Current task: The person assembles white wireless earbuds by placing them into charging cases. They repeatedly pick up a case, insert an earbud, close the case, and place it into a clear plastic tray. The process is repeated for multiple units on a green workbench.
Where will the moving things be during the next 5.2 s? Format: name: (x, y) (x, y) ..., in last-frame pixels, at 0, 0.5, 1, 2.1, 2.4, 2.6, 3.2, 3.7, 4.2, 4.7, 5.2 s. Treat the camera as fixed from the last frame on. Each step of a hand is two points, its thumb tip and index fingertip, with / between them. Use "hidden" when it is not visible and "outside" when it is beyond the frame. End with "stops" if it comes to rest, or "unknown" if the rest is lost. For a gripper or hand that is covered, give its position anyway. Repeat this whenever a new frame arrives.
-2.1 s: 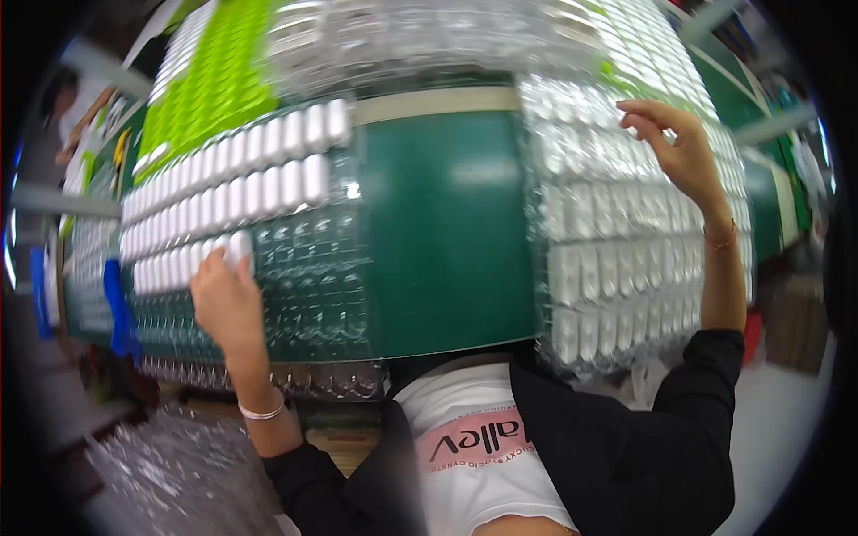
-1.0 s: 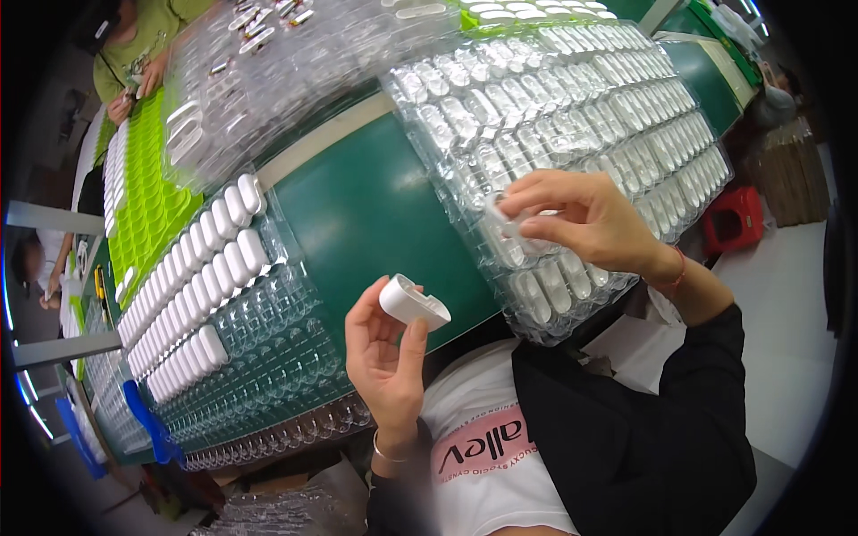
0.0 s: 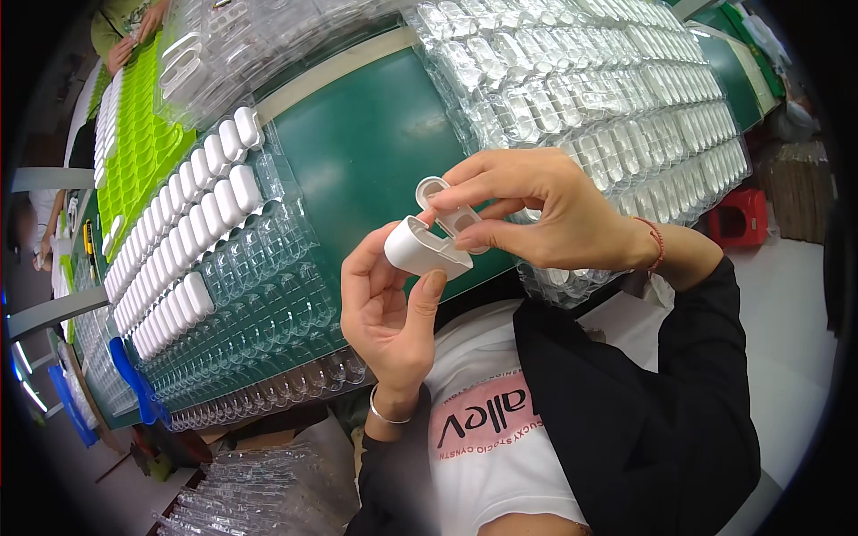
white charging case body: (426, 252) (411, 255) (424, 250) (440, 243) (444, 239) (444, 240) (444, 247) (374, 256) (188, 18) (184, 34) (184, 34)
white charging case lid: (446, 208) (449, 209) (450, 209) (449, 199) (449, 190) (449, 192) (447, 202) (366, 215) (187, 5) (179, 26) (179, 26)
left hand: (437, 270)/(385, 224) (418, 271)/(367, 225) (428, 270)/(392, 223) (433, 262)/(415, 215) (441, 259)/(420, 216) (444, 258)/(420, 216) (447, 271)/(417, 218) (387, 273)/(349, 253) (328, 330)/(296, 311) (215, 330)/(204, 324) (212, 306)/(191, 296)
right hand: (471, 237)/(434, 207) (469, 222)/(438, 201) (471, 230)/(437, 207) (473, 219)/(450, 201) (472, 215)/(449, 194) (473, 214)/(450, 195) (481, 212)/(448, 210) (437, 261)/(408, 241) (223, 7)/(218, 7) (237, 8)/(227, 11) (581, 70)/(568, 59)

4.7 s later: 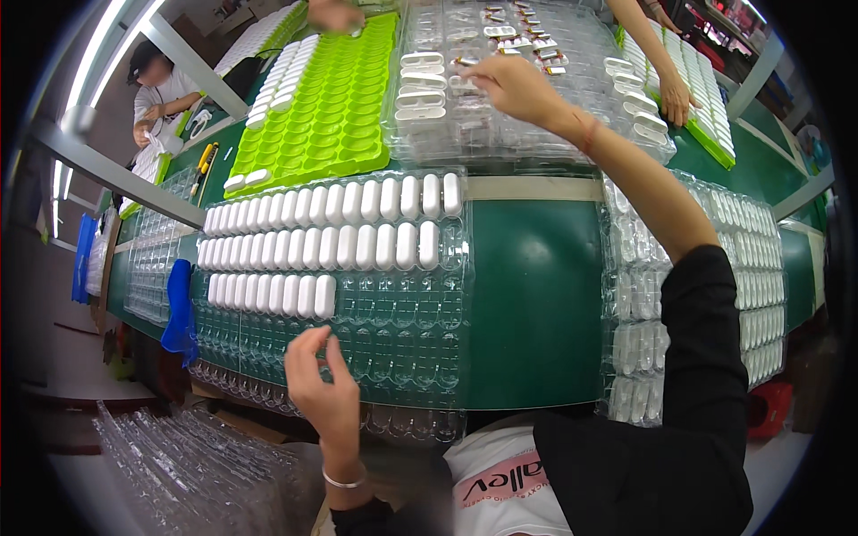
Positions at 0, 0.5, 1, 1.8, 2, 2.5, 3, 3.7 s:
white charging case body: (326, 296) (335, 308) (570, 400) (561, 368) (547, 370) (562, 368) (565, 364) (553, 358)
white charging case lid: hidden hidden (741, 359) (729, 310) (631, 338) (595, 353) (592, 342) (573, 336)
left hand: (333, 341)/(326, 331) (344, 321)/(331, 302) (577, 414)/(581, 389) (564, 383)/(558, 341) (550, 381)/(548, 341) (563, 379)/(561, 342) (572, 382)/(562, 343) (558, 375)/(538, 326)
right hand: (477, 82)/(466, 76) (693, 272)/(688, 261) (744, 352)/(739, 359) (725, 307)/(724, 307) (643, 342)/(637, 328) (599, 364)/(598, 354) (593, 364)/(594, 359) (586, 366)/(588, 358)

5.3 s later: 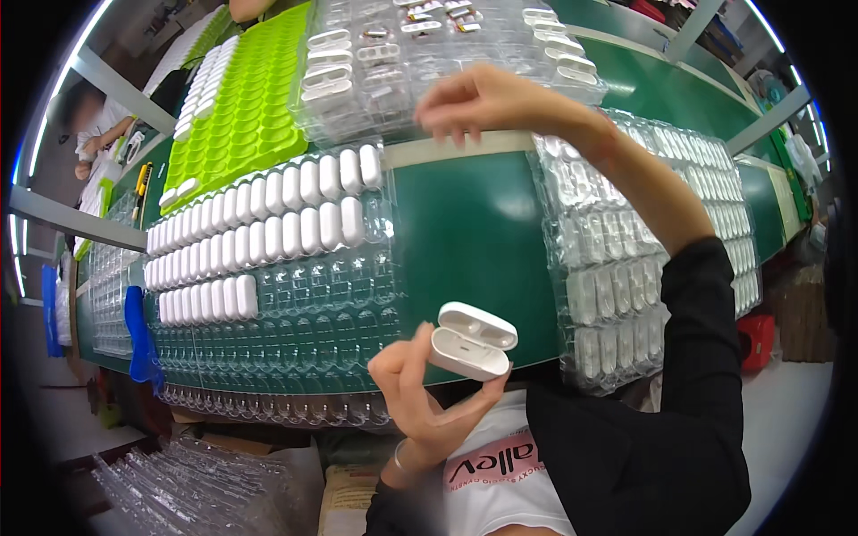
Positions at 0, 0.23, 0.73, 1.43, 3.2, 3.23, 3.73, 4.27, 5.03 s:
white charging case body: (468, 355) (467, 359) (455, 356) (494, 381) (509, 332) (508, 332) (504, 329) (502, 335) (499, 319)
white charging case lid: (477, 324) (478, 330) (466, 329) (507, 353) hidden hidden (499, 282) (497, 287) (492, 275)
white case insert with circuit board: hidden (374, 37) (372, 39) (509, 171) (516, 307) (516, 307) (504, 308) (503, 316) (499, 301)
left hand: (491, 365)/(433, 327) (490, 371)/(435, 332) (482, 371)/(422, 329) (510, 394)/(465, 354) (518, 336)/(484, 303) (517, 337)/(484, 304) (516, 329)/(483, 301) (513, 334)/(483, 308) (508, 318)/(481, 295)
right hand: (429, 125)/(423, 128) (384, 37)/(380, 32) (379, 40)/(380, 38) (527, 148)/(483, 162) (544, 318)/(532, 304) (542, 318)/(531, 304) (529, 319)/(519, 310) (524, 325)/(518, 319) (522, 305)/(520, 303)

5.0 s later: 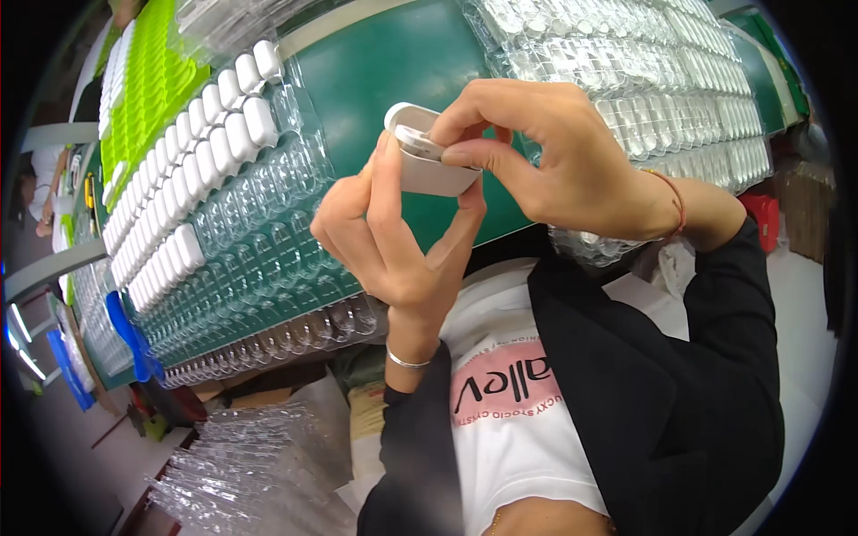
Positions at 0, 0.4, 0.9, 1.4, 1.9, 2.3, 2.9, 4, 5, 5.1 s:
white charging case body: (437, 173) (438, 187) (429, 195) (434, 194) (435, 200) (430, 195) (433, 223) (427, 202) (459, 332) (461, 343)
white charging case lid: (413, 117) (413, 128) (410, 135) (415, 138) (415, 142) (411, 140) (407, 162) (409, 144) hidden hidden
white case insert with circuit board: (424, 145) (434, 148) (423, 164) (423, 165) (421, 172) (416, 166) (430, 190) (414, 173) hidden hidden
left hand: (457, 174)/(392, 141) (461, 187)/(391, 153) (453, 195)/(385, 159) (458, 193)/(385, 156) (456, 199)/(383, 163) (453, 195)/(382, 159) (468, 215)/(370, 183) (454, 198)/(379, 161) (453, 339)/(440, 298) (457, 353)/(448, 318)
right hand: (464, 147)/(458, 143) (468, 152)/(464, 143) (462, 166)/(460, 161) (462, 166)/(460, 161) (460, 171)/(463, 163) (459, 167)/(456, 165) (464, 170)/(451, 164) (456, 171)/(440, 173) (482, 333)/(469, 302) (482, 344)/(469, 316)

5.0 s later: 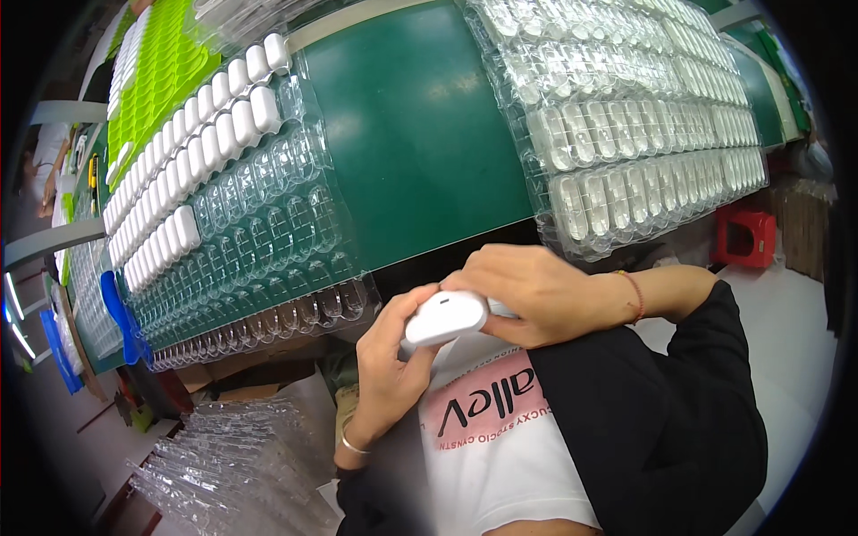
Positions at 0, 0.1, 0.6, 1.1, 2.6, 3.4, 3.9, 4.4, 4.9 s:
white charging case body: (445, 318) (447, 332) (453, 311) (468, 310) (109, 155) (122, 153) (128, 132) stops
white charging case lid: hidden hidden hidden (444, 294) (107, 153) (119, 149) (127, 128) stops
white charging case body: (188, 226) (188, 226) (188, 226) (188, 226) (188, 226) (188, 226) (176, 219) (368, 208) (483, 193)
white charging case lid: hidden hidden hidden hidden hidden hidden hidden (724, 125) (639, 93)
left hand: (441, 331)/(430, 288) (446, 347)/(437, 311) (463, 321)/(455, 311) (450, 318)/(476, 313) (111, 168)/(109, 150) (115, 160)/(111, 151) (180, 230)/(164, 219) (364, 234)/(335, 203) (474, 223)/(440, 171)
right hand: (469, 323)/(457, 291) (469, 337)/(458, 308) (473, 311)/(471, 302) (480, 326)/(465, 314) (537, 147)/(516, 125) (527, 135)/(502, 122) (540, 173)/(516, 153) (721, 125)/(723, 127) (647, 87)/(620, 79)

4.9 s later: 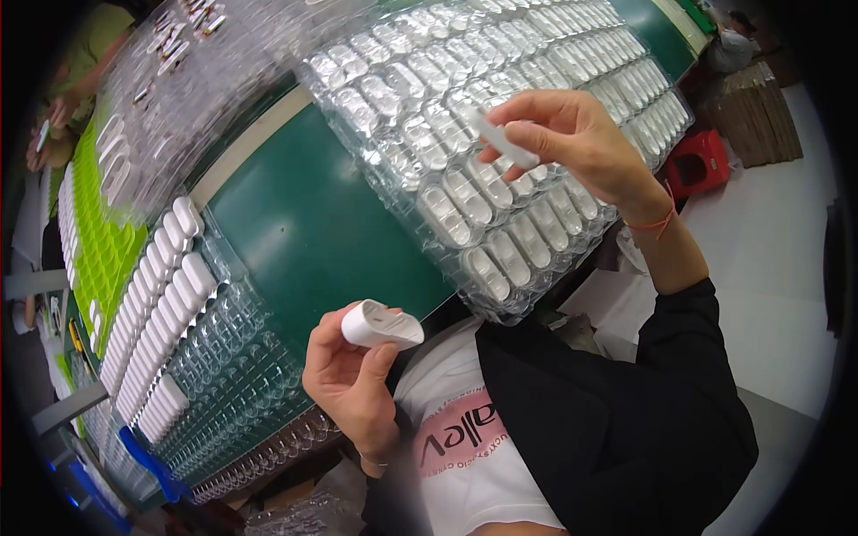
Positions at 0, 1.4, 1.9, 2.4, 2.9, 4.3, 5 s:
white charging case body: (381, 326) (397, 316) (396, 306) (394, 301) (392, 306) (333, 306) (201, 118)
white charging case lid: (504, 138) (409, 258) (403, 267) (401, 263) (400, 262) (332, 267) (202, 92)
left hand: (388, 345)/(349, 303) (419, 333)/(367, 299) (400, 323)/(370, 281) (398, 317)/(368, 281) (397, 324)/(366, 289) (360, 309)/(311, 289) (394, 291)/(388, 280)
right hand: (508, 132)/(483, 129) (437, 285)/(405, 262) (429, 275)/(399, 268) (423, 277)/(401, 267) (428, 280)/(402, 269) (378, 318)/(347, 304) (226, 104)/(215, 101)

